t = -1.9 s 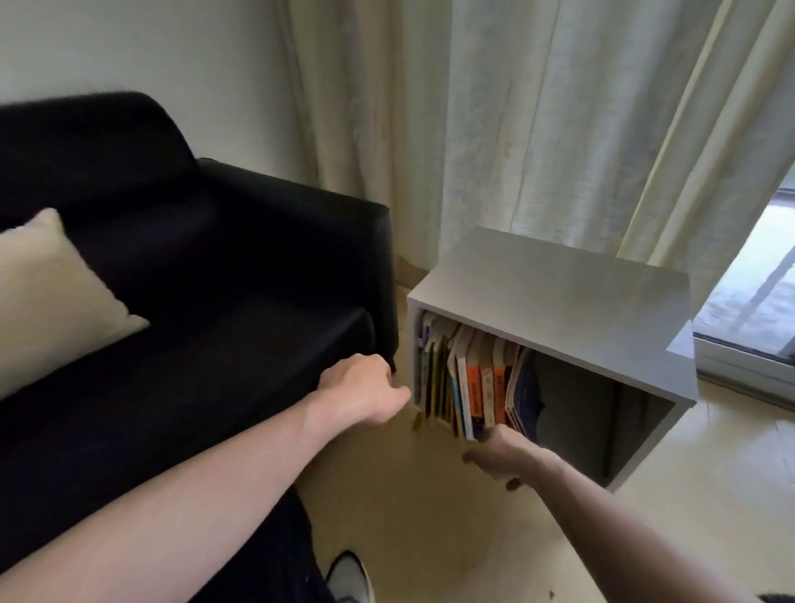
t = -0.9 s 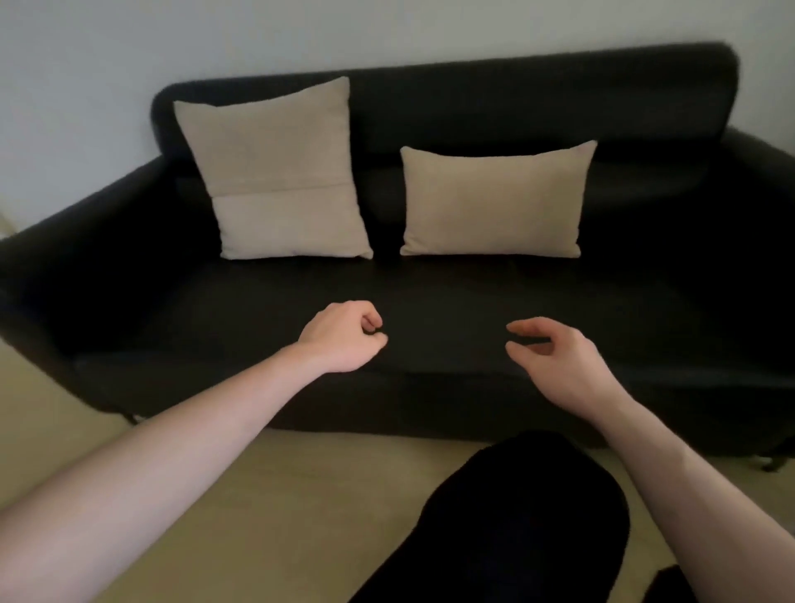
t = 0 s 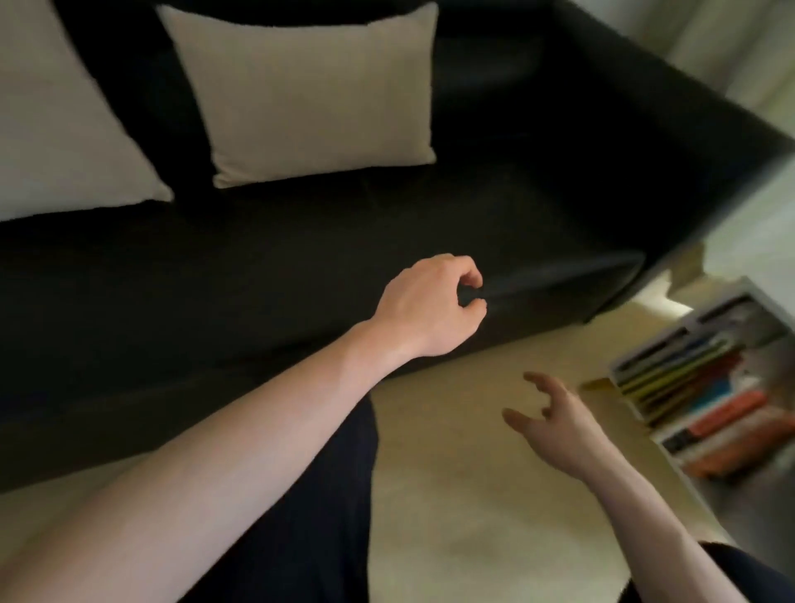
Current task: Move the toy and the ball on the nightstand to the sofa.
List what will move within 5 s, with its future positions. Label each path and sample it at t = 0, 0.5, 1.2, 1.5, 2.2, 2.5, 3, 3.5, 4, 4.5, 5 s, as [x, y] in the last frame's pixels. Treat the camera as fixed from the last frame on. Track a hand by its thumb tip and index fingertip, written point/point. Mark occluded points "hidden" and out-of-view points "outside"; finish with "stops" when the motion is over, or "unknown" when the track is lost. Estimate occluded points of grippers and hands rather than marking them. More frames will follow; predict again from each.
small white stool: hidden outside outside outside outside outside outside outside [565, 575] [578, 570] [598, 573]
left hand: [484, 300]/[481, 281] [512, 396]/[515, 384] [523, 516]/[524, 506] outside outside outside outside [589, 529]/[587, 498] [617, 500]/[611, 475] [659, 523]/[660, 475] outside
right hand: [501, 402]/[509, 367] [567, 433]/[563, 410] outside unknown

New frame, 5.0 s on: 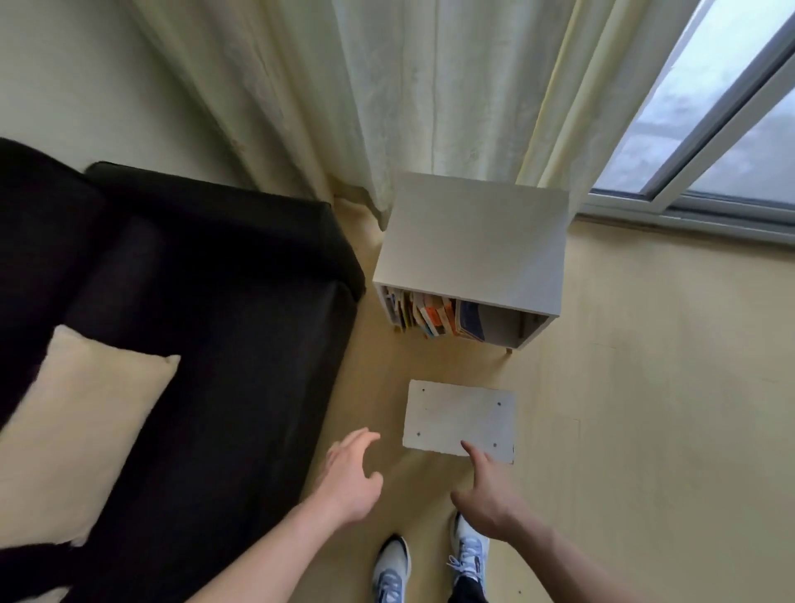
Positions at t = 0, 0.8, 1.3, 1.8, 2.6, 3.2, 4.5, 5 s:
left hand: [374, 470]/[376, 428] outside/[323, 573] unknown
right hand: [463, 495]/[465, 441] outside unknown

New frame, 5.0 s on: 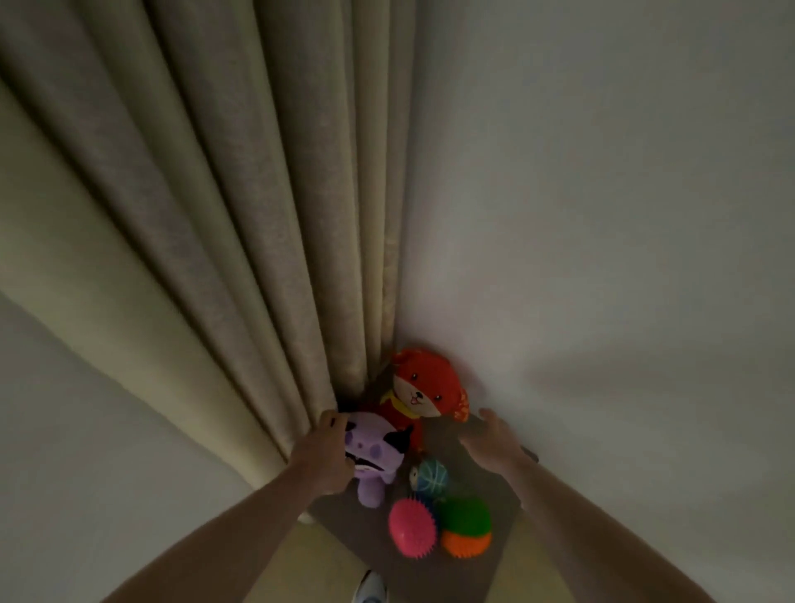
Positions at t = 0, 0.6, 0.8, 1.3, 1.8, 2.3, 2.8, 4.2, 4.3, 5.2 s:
purple plush toy: [371, 454] [367, 452] [355, 434] [313, 514] outside hidden hidden hidden hidden hidden
red plush dog: [420, 395] [413, 387] [418, 378] [410, 386] outside hidden hidden hidden hidden hidden
left hand: [353, 455]/[346, 409] [336, 432]/[333, 433] [336, 455]/[333, 448] [274, 500]/[288, 517] outside unknown
right hand: [471, 431]/[477, 427] [452, 397]/[452, 408] [433, 371]/[428, 381] [431, 389]/[431, 411] outside unknown

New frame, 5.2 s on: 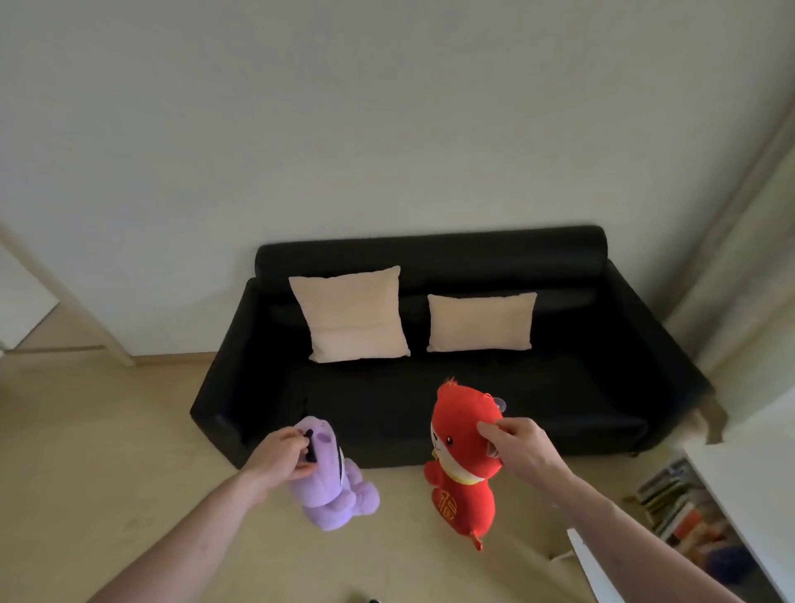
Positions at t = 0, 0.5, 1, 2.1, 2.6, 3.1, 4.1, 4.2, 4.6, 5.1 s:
purple plush toy: [328, 476] [301, 367] [275, 327] [272, 315] [280, 309] [271, 300] hidden hidden hidden hidden
red plush dog: [462, 460] [395, 328] [372, 267] [322, 250] [320, 251] [324, 248] [504, 270] [525, 269] [575, 275] [604, 282]
left hand: [305, 444]/[310, 444] [281, 354]/[280, 360] [258, 325]/[257, 330] [267, 317]/[267, 318] [264, 320]/[263, 320] [302, 315]/[306, 315] [497, 308]/[511, 294] [516, 307]/[530, 290] [568, 291]/[566, 275] [591, 299]/[585, 286]
right hand: [483, 426]/[488, 453] [416, 327]/[417, 341] [390, 286]/[392, 295] [354, 291]/[356, 301] [354, 297]/[348, 302] [359, 290]/[353, 296] [532, 292]/[525, 304] [553, 296]/[548, 310] [617, 310]/[627, 315] [664, 303]/[668, 304]

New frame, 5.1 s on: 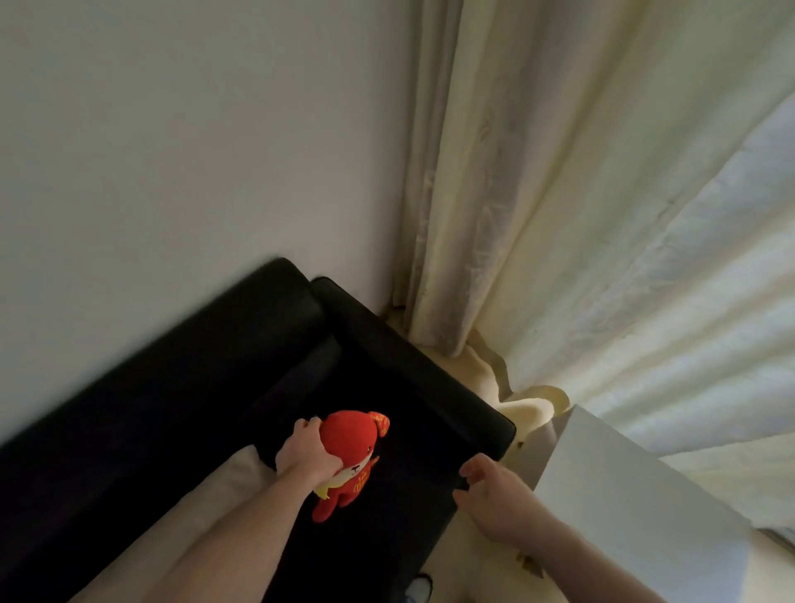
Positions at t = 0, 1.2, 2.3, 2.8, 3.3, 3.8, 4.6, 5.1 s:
red plush dog: [348, 459] [339, 411] stops
left hand: [344, 461]/[323, 424] outside unknown
right hand: [458, 489]/[459, 470] outside unknown

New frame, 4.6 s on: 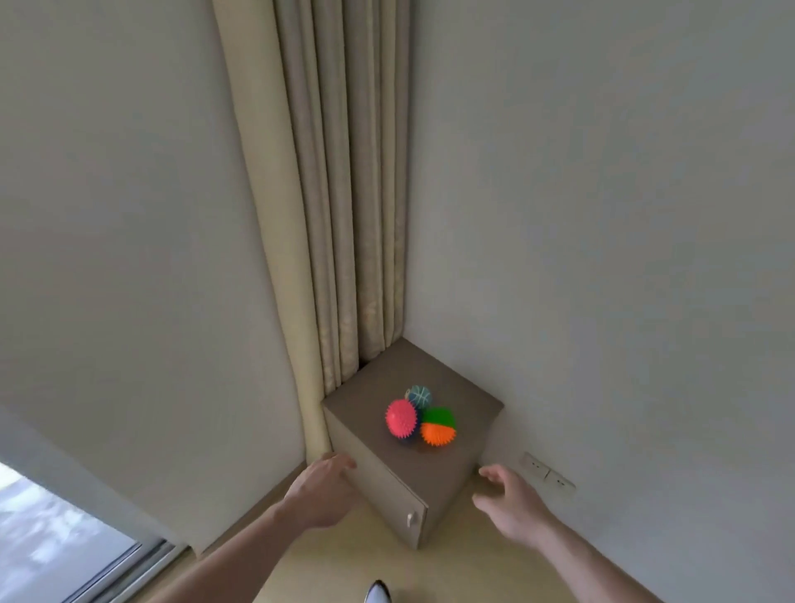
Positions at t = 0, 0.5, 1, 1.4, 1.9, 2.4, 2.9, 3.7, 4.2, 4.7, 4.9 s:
glass bowl of colorful balls: [420, 418] [420, 418] [420, 418] [422, 416] [424, 409] [372, 505] outside hidden hidden hidden hidden
left hand: [350, 497]/[354, 469] [375, 397]/[370, 399] [400, 396]/[398, 392] [394, 404]/[389, 412] [389, 400]/[387, 418] [335, 543]/[346, 562] outside unknown
right hand: [475, 501]/[480, 477] [459, 386]/[466, 392] [445, 403]/[452, 410] [437, 396]/[447, 402] [433, 383]/[436, 389] [367, 468]/[362, 450] outside unknown

